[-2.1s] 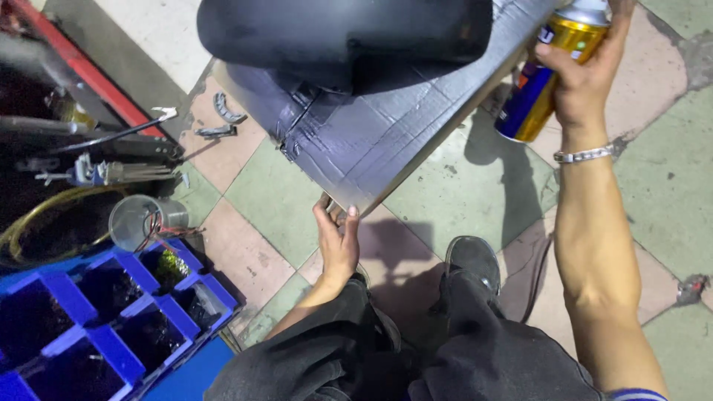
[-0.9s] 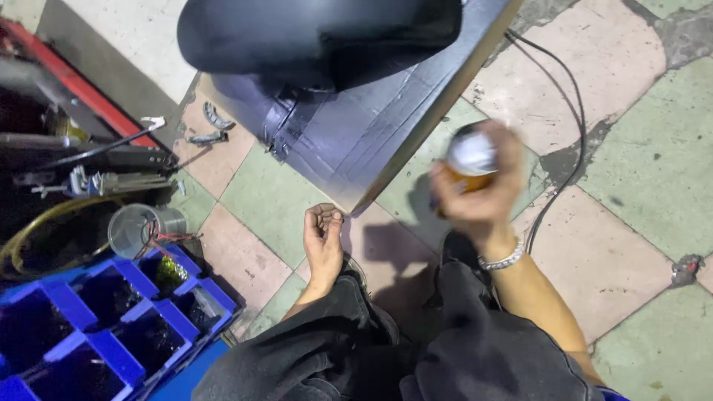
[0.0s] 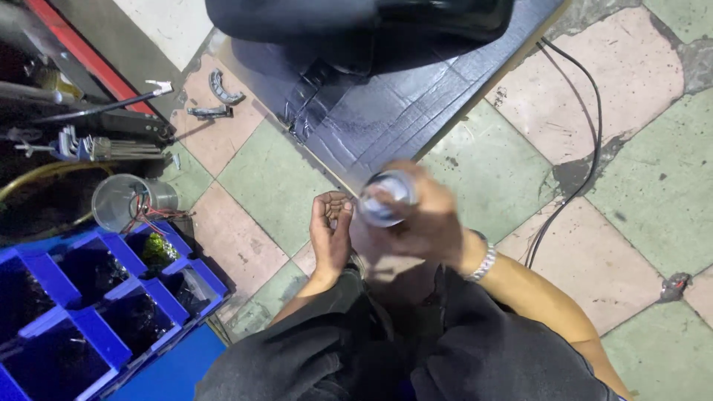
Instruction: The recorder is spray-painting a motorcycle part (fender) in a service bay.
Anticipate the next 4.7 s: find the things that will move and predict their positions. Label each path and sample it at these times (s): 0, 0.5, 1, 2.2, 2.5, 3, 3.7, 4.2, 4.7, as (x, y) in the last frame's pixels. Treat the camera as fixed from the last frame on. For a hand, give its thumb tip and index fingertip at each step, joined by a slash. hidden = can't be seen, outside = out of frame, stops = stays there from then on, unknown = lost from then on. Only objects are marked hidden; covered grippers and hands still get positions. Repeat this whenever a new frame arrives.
gold and blue spray paint can: (388, 205) (421, 195) (424, 173) (492, 162) (523, 122) (451, 153) (498, 157) (433, 147) (428, 179)
paint-covered cardboard box: (379, 95) (379, 95) (379, 95) (373, 103) (379, 77) (377, 83) stops
black motorcycle fender: (359, 22) (359, 22) (359, 22) (304, 47) (309, 34) (303, 47) stops
left hand: (350, 205)/(343, 196) (348, 204)/(342, 197) (344, 202)/(340, 197) (259, 139)/(241, 128) (268, 145)/(253, 133) (405, 222)/(408, 214) stops
right hand: (365, 222)/(370, 193) (398, 214)/(401, 173) (407, 183)/(413, 147) (472, 161)/(502, 100) (492, 119)/(546, 60) (426, 161)/(449, 106) (463, 158)/(499, 114) (408, 153)/(422, 112) (409, 196)/(409, 150)

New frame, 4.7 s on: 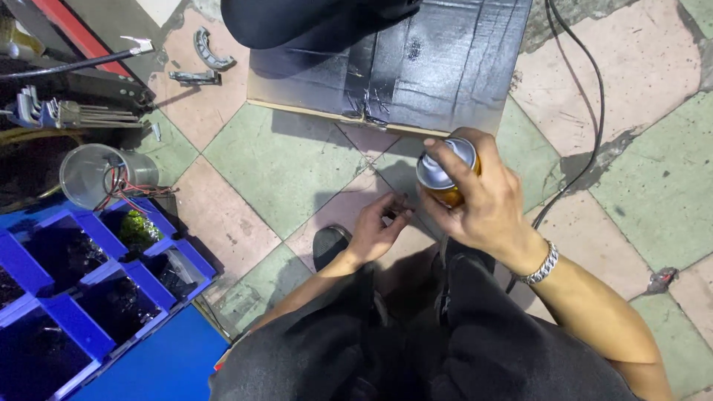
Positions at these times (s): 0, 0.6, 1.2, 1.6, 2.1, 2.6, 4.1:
gold and blue spray paint can: (447, 174) (446, 138) (505, 177) (595, 119) (526, 125) (450, 171) (587, 126)
paint-covered cardboard box: (390, 61) (390, 61) (400, 59) (451, 46) (454, 56) (454, 56) (436, 46)
black motorcycle fender: (315, 18) (315, 18) (327, 11) (380, 8) (378, 17) (378, 17) (410, 23)
left hand: (408, 215)/(407, 207) (407, 213)/(410, 205) (275, 111)/(259, 93) (335, 153)/(318, 131) (345, 174)/(338, 161) (340, 173)/(335, 161) (366, 181)/(337, 155)
right hand: (421, 189)/(431, 141) (415, 137)/(446, 96) (488, 157)/(540, 110) (580, 102)/(690, 55) (480, 126)/(572, 86) (415, 180)/(443, 143) (588, 109)/(658, 58)

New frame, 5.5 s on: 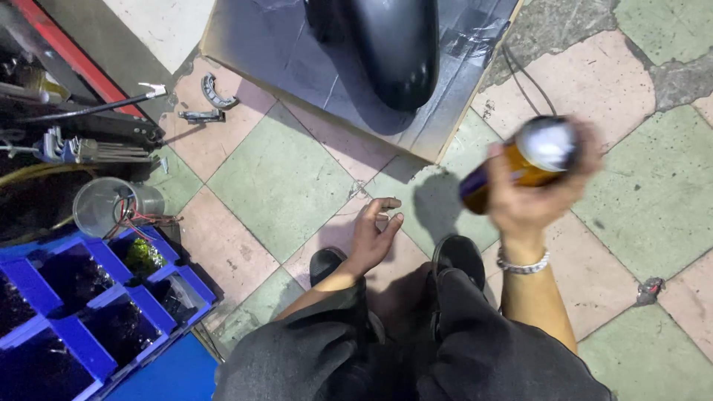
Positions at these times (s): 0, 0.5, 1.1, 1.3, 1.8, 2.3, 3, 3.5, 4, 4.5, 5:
gold and blue spray paint can: (521, 165) (542, 159) outside hidden hidden outside outside outside outside outside outside
left hand: (402, 216)/(397, 201) (392, 205)/(388, 194) (319, 155)/(314, 139) (464, 170)/(443, 155) outside outside outside outside outside outside outside
right hand: (477, 155)/(541, 124) (518, 145)/(609, 124) outside unknown

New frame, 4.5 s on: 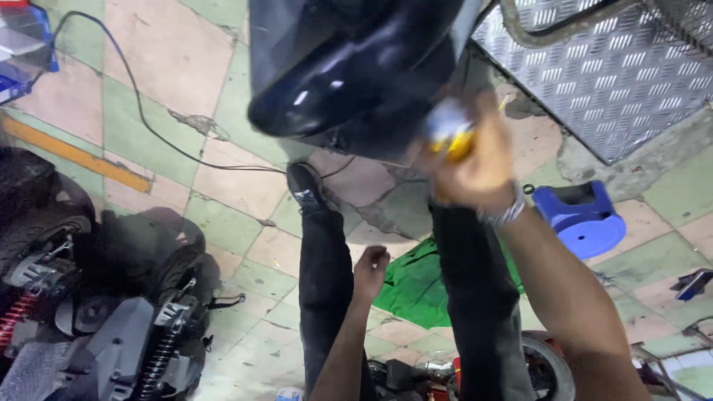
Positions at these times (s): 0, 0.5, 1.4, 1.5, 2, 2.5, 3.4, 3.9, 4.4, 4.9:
gold and blue spray paint can: (450, 139) (440, 193) (560, 73) (573, 70) (411, 159) (413, 116) (363, 226) (248, 204) (214, 158) (258, 161)
paint-covered cardboard box: (362, 78) (362, 78) (362, 78) (362, 78) (362, 78) (362, 78) (362, 78) (317, 41) (333, 44) (307, 41)
black motorcycle fender: (351, 67) (351, 67) (351, 67) (351, 67) (351, 67) (351, 67) (351, 67) (315, 58) (328, 38) (334, 60)
left hand: (386, 254)/(384, 248) (417, 268)/(413, 265) (419, 267)/(415, 263) (418, 267)/(415, 262) (405, 264)/(402, 256) (398, 263)/(396, 255) outside outside outside outside
right hand: (422, 145)/(454, 95) (416, 221)/(417, 176) (531, 62)/(592, 23) (554, 57)/(640, 5) (387, 178)/(393, 114) (394, 134)/(424, 69) (357, 211)/(412, 213) (258, 189)/(298, 189) (217, 152)/(259, 142) (263, 165)/(299, 173)

